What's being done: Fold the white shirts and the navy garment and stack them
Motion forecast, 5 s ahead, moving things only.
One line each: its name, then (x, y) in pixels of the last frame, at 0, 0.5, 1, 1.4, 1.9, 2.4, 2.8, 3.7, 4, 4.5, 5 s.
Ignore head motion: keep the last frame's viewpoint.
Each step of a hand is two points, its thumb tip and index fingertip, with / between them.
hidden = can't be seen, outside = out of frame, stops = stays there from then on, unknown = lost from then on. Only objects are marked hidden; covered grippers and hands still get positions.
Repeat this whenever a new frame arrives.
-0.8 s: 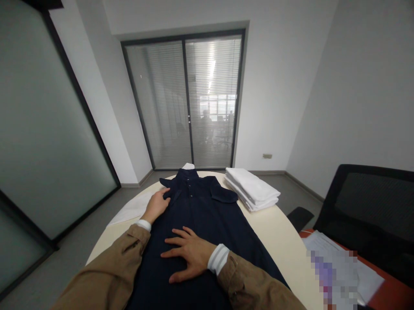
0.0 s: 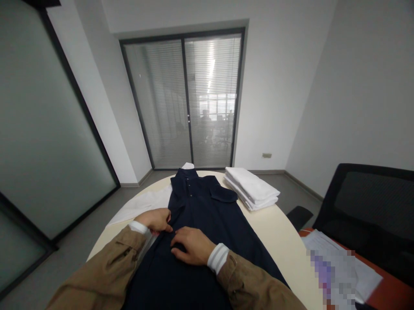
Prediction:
navy polo shirt: (202, 239) (205, 241) (204, 241) (203, 243) (203, 245) (204, 246) (205, 243) (202, 242) (199, 236) (196, 230) (195, 229)
left hand: (173, 231)/(168, 223) (191, 218)/(188, 214) (177, 214)/(178, 209) (176, 214)/(177, 210) (173, 214)/(177, 207) (171, 212)/(176, 207) (173, 212)/(173, 208) (172, 210)/(170, 206) (172, 209)/(169, 208) stops
right hand: (174, 253)/(171, 247) (189, 219)/(192, 209) (181, 245)/(190, 217) (188, 283)/(189, 246) (204, 309)/(199, 302) (200, 309)/(197, 307) (168, 299)/(160, 297) (174, 248)/(176, 247) (183, 195)/(184, 197) (177, 190)/(182, 188) (187, 184)/(188, 182)

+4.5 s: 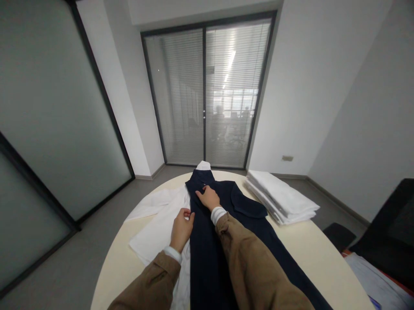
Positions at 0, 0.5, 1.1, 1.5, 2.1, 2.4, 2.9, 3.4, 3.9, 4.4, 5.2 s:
navy polo shirt: (219, 241) (218, 239) (218, 240) (224, 244) (226, 246) (224, 244) (224, 244) (223, 242) (224, 241) (222, 241) (217, 245)
right hand: (197, 192)/(202, 191) (208, 186)/(208, 184) (205, 191)/(204, 182) (229, 205)/(237, 194) (244, 186)/(250, 183) (230, 193)/(233, 196) (231, 194)/(234, 196) (236, 198)/(238, 189) (238, 190)/(238, 191) (232, 189)/(228, 186) (218, 219)/(226, 210)

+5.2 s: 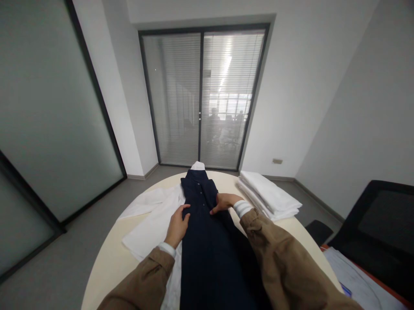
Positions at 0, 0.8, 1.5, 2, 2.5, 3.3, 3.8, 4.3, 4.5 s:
navy polo shirt: (210, 239) (212, 251) (214, 255) (215, 257) (216, 257) (216, 255) stops
left hand: (188, 213)/(190, 205) (190, 217)/(191, 209) (191, 218)/(192, 212) (192, 218)/(192, 212) (210, 240)/(215, 233) (220, 263)/(227, 266) (225, 281)/(236, 271) (237, 309)/(240, 277) outside/(256, 300)
right hand: (210, 215)/(218, 207) (218, 255)/(232, 259) (229, 296)/(239, 293) outside (230, 252)/(228, 250) (230, 234)/(234, 228) (234, 233)/(234, 231) (234, 240)/(233, 237) (235, 239)/(235, 236)

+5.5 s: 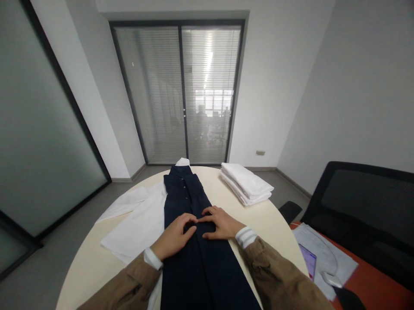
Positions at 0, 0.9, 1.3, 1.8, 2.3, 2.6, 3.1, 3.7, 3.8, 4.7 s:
navy polo shirt: (196, 238) (191, 233) (190, 234) (192, 235) (194, 235) (194, 233) (195, 227) (194, 225) (195, 226) (200, 242)
left hand: (198, 231)/(200, 227) (191, 231)/(196, 222) (191, 241)/(199, 230) (203, 260)/(205, 261) (184, 215)/(186, 209) (174, 199)/(173, 194) (172, 192)/(171, 191) (176, 189)/(177, 186) (178, 188)/(179, 184) (188, 208)/(190, 205)
right hand: (204, 238)/(198, 222) (193, 195)/(191, 195) (189, 202)/(186, 192) (198, 213)/(194, 201) (202, 217)/(198, 204) (201, 222)/(195, 211) (203, 193)/(205, 189) (202, 190)/(205, 188) (204, 189)/(205, 187) (214, 212)/(209, 205)

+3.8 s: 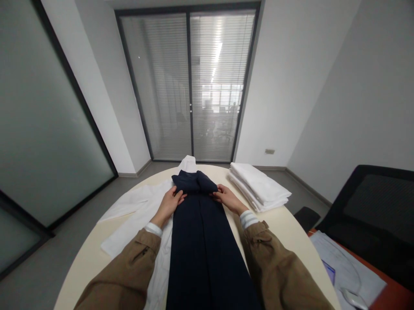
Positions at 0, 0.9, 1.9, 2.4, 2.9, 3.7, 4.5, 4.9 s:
navy polo shirt: (202, 236) (209, 259) (210, 261) (210, 263) (213, 267) (212, 250) (213, 238) (213, 235)
left hand: (183, 191)/(184, 187) (195, 217)/(197, 212) (191, 226)/(192, 217) (190, 241)/(194, 230) (181, 239)/(189, 247) (186, 223)/(187, 210) (191, 232)/(192, 222) (193, 232)/(191, 223)
right hand: (212, 194)/(214, 191) (225, 224)/(219, 214) (229, 231)/(227, 230) (235, 218)/(229, 228) unknown

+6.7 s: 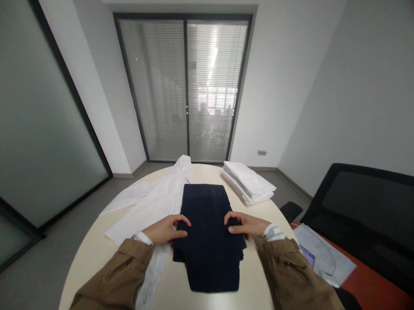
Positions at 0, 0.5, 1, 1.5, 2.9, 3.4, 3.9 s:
navy polo shirt: (208, 229) (208, 223) (208, 221) (208, 221) (207, 222) (207, 232) (204, 233)
left hand: (189, 237)/(190, 228) (191, 231)/(191, 225) (192, 226)/(189, 215) (189, 246)/(185, 242) (198, 251)/(202, 220) (200, 246)/(202, 219) (200, 245)/(199, 214)
right hand: (229, 235)/(224, 226) (233, 238)/(232, 228) (235, 228)/(235, 215) (240, 253)/(226, 237) (203, 232)/(201, 211) (210, 245)/(203, 222) (195, 206)/(197, 194)

